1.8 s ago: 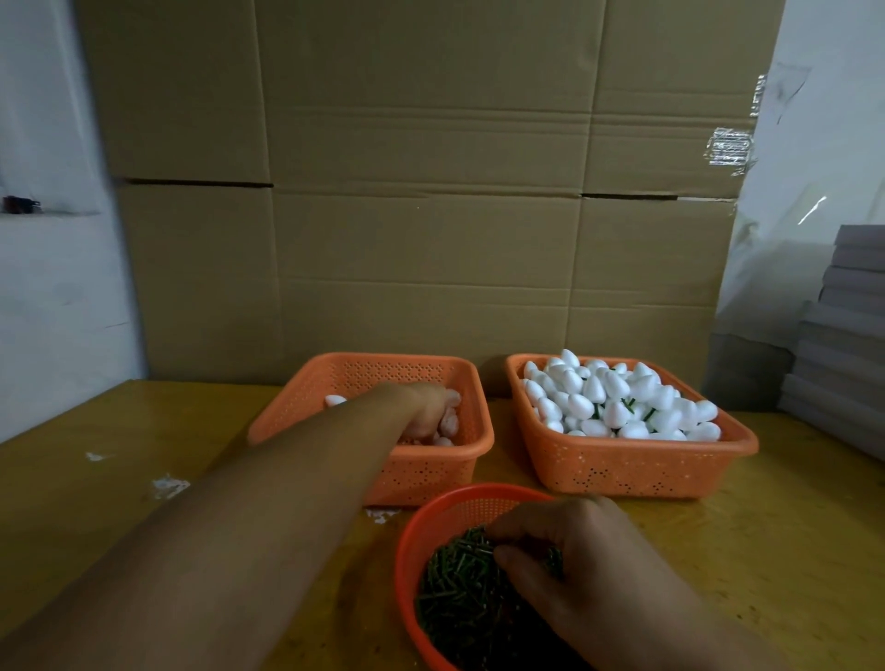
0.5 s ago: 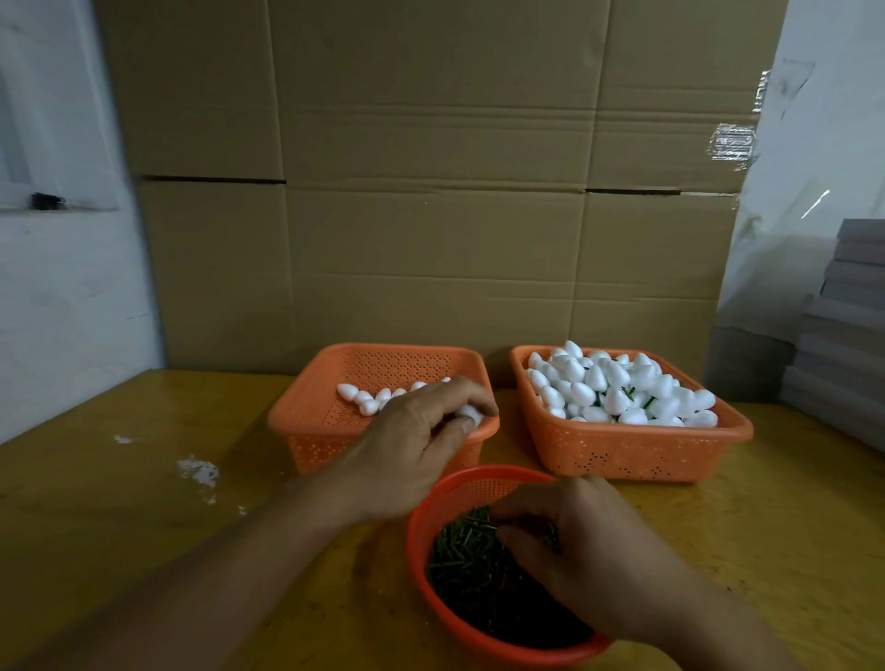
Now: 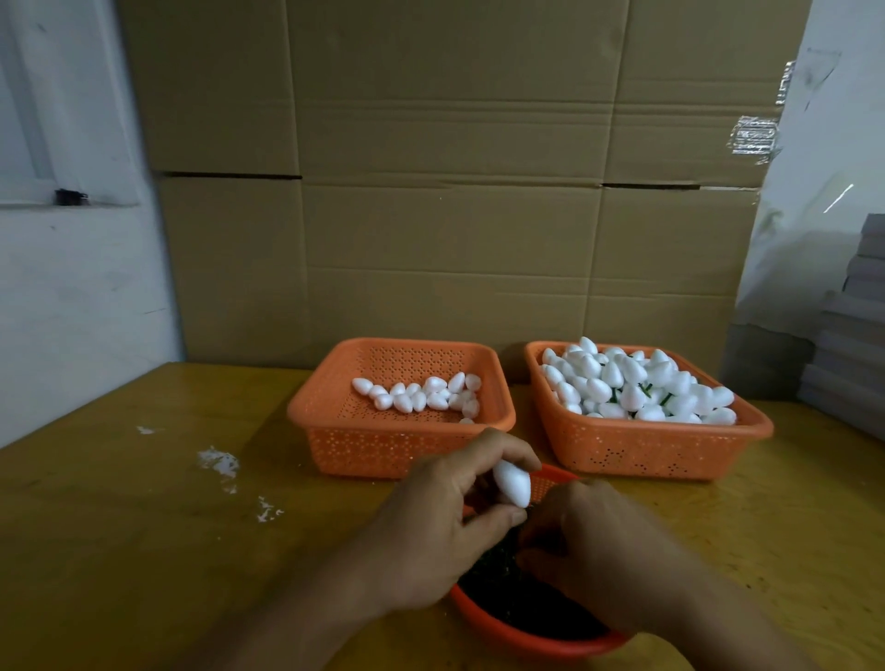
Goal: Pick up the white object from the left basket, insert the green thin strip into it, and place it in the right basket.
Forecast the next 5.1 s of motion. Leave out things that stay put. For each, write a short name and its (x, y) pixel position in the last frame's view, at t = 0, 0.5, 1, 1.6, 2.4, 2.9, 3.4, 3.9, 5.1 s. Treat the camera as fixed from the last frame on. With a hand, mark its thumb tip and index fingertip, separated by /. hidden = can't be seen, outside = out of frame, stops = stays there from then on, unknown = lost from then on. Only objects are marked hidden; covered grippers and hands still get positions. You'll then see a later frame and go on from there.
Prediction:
white foam bud: (512, 483) (508, 473) (480, 453) (470, 452) (471, 455) (474, 461) (480, 467) (483, 471) (479, 436)
thin green stem: hidden hidden hidden (512, 478) (497, 463) (494, 465) (496, 470) hidden hidden
left hand: (523, 510)/(543, 471) (523, 485)/(529, 462) (475, 438)/(494, 448) (472, 431)/(487, 449) (476, 421)/(488, 456) (484, 429)/(491, 466) (493, 442)/(493, 468) (498, 448)/(495, 466) (503, 448)/(510, 457)
right hand: (516, 555)/(509, 534) (498, 565)/(501, 542) (514, 567)/(495, 556) (514, 499)/(511, 477) (516, 482)/(502, 475) (509, 486)/(502, 480) (501, 487)/(494, 478) (491, 487)/(490, 491) (497, 477)/(489, 482)

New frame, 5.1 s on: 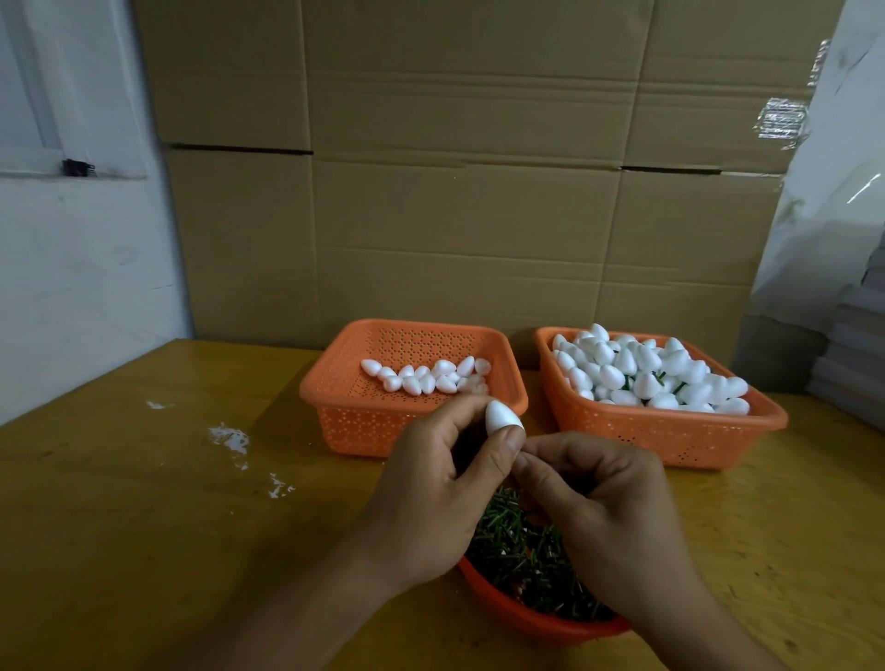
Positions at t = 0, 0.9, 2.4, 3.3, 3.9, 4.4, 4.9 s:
white foam bud: (502, 418) (633, 328) (641, 344) stops
white foam bud: hidden hidden hidden hidden (501, 343) (503, 427) (513, 470)
left hand: (523, 430)/(529, 440) (533, 457)/(534, 413) (467, 353)/(469, 363) (486, 394)/(489, 382) (500, 354)/(507, 336) (507, 439)/(539, 406) (530, 485)/(543, 455)
right hand: (515, 460)/(507, 464) (661, 347)/(645, 363) (562, 446)/(553, 407) (564, 452)/(557, 413) (560, 452)/(554, 413) (549, 470)/(543, 432) (513, 523)/(514, 510)

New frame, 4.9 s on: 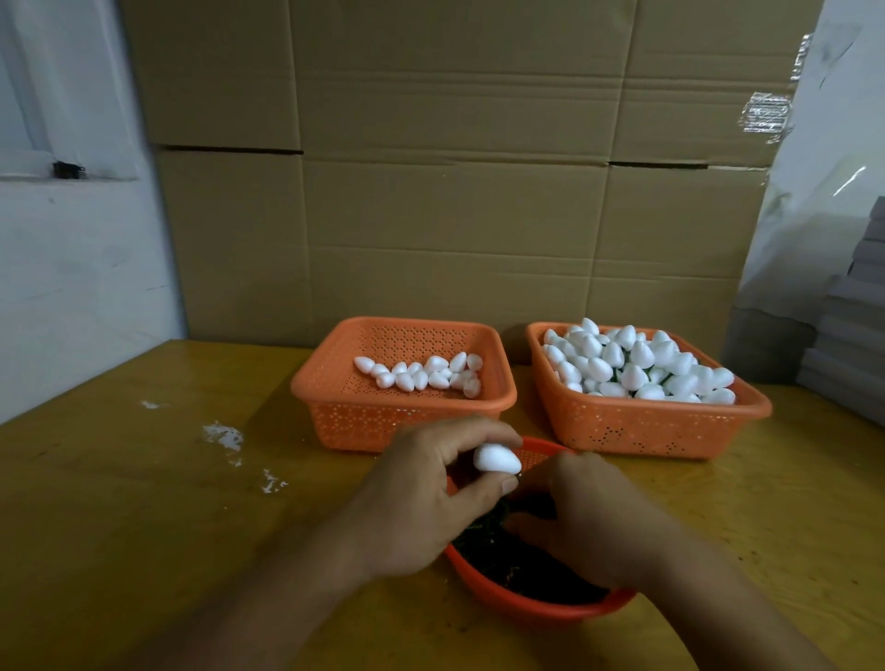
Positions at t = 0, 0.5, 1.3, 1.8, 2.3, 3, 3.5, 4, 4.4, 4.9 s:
white foam bud: (498, 459) (479, 424) (468, 427) (468, 425) (469, 426) (479, 437) (484, 445) (491, 418) (486, 418) (573, 351)
thin green stem: hidden hidden hidden (513, 422) (491, 438) (492, 447) (497, 450) hidden hidden hidden
left hand: (514, 473)/(527, 445) (496, 428)/(501, 426) (463, 403)/(483, 420) (463, 399)/(486, 417) (467, 399)/(488, 421) (480, 411)/(491, 432) (489, 422)/(490, 438) (502, 431)/(512, 426) (504, 431)/(512, 444) (492, 440)/(501, 396)
right hand: (501, 512)/(502, 500) (492, 544)/(501, 529) (510, 484)/(508, 472) (523, 444)/(502, 427) (500, 465)/(496, 454) (494, 464)/(495, 456) (491, 463)/(491, 461) (496, 454)/(497, 466) (498, 453)/(491, 457) (574, 380)/(573, 389)

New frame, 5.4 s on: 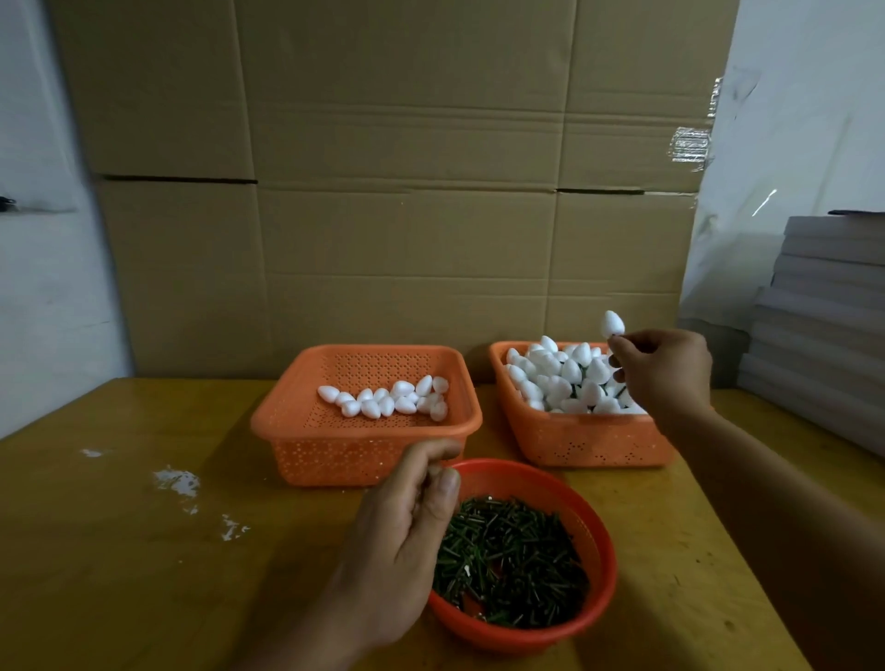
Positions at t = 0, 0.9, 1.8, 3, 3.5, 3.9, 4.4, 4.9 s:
white foam bud: (371, 410) (371, 410) (371, 410) hidden (411, 363) (442, 383) (470, 471) (492, 503)
left hand: (455, 475)/(477, 453) (466, 484)/(482, 465) (365, 368)/(374, 364) (354, 427)/(374, 419) (412, 371)/(415, 366) (445, 402)/(463, 369) (477, 470)/(504, 455) (503, 529)/(519, 485)
right hand: (615, 336)/(611, 343) (630, 348)/(610, 353) (475, 493)/(460, 461) (476, 499)/(460, 462) (477, 493)/(464, 460) (474, 502)/(460, 467) (483, 535)/(464, 524) (490, 568)/(479, 529)

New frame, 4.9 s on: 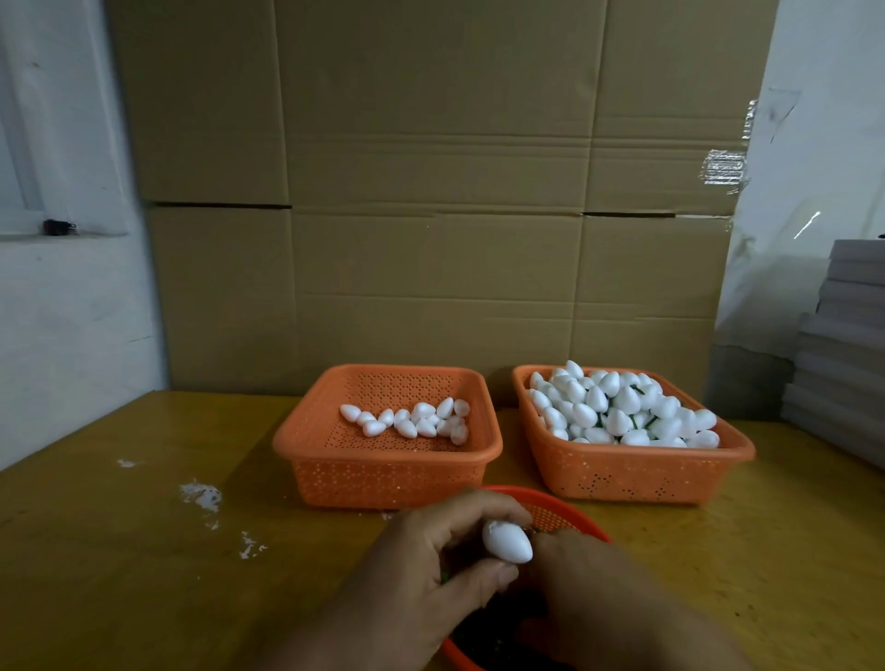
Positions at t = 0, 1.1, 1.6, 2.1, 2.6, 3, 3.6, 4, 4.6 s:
white foam bud: (507, 541) (454, 495) (446, 492) (440, 495) (449, 503) (457, 505) (459, 478) (457, 482) (466, 469)
thin green stem: hidden hidden (498, 513) (470, 496) (471, 503) hidden hidden hidden hidden
left hand: (519, 568)/(537, 521) (449, 475)/(479, 478) (447, 460)/(464, 492) (438, 450)/(452, 502) (452, 463)/(455, 507) (465, 479)/(460, 503) (467, 486)/(479, 479) (470, 486)/(485, 496) (481, 494)/(485, 435)
right hand: (507, 607)/(497, 563) (498, 563)/(519, 559) (490, 538)/(506, 533) (485, 518)/(485, 505) (479, 514)/(470, 508) (473, 517)/(469, 521) (476, 510)/(476, 518) (469, 512)/(476, 525) (477, 495)/(475, 505)

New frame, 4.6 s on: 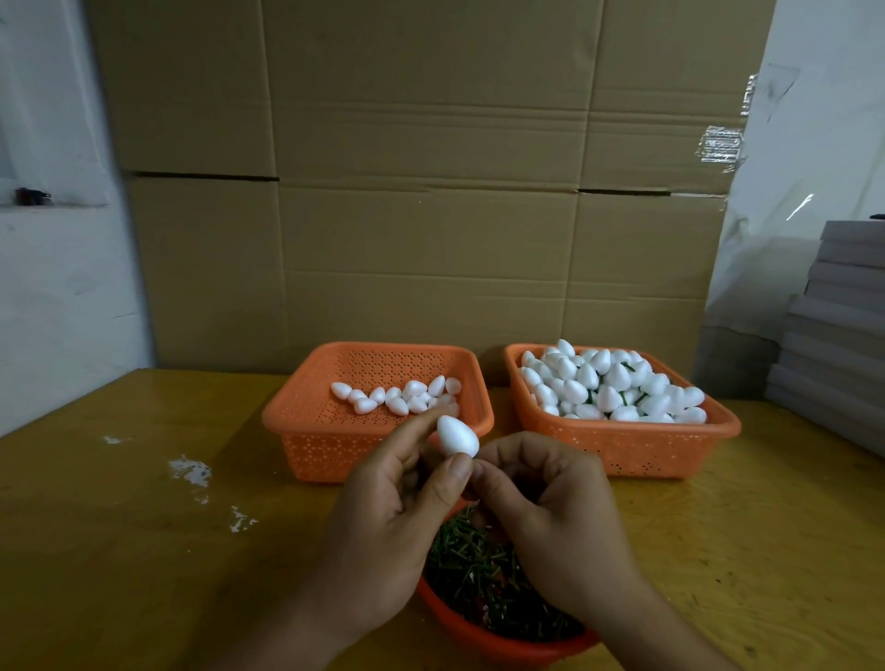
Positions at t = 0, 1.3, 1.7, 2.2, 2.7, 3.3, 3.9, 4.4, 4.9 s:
white foam bud: (365, 405) (365, 405) (365, 405) (365, 405) (365, 405) hidden hidden (430, 369) (460, 440)
left hand: (473, 463)/(477, 407) (479, 497)/(485, 473) (476, 488)/(449, 529) (429, 429)/(417, 467) (368, 375)/(380, 369) (374, 408)/(374, 405) (377, 406)/(384, 405) (433, 378)/(438, 361) (456, 436)/(483, 413)
right hand: (468, 466)/(467, 475) (635, 397)/(654, 405) (647, 381)/(637, 396) (575, 442)/(542, 428) (544, 469)/(509, 454) (536, 475)/(506, 459) (536, 484)/(506, 465) (534, 479)/(503, 462) (529, 482)/(499, 462)

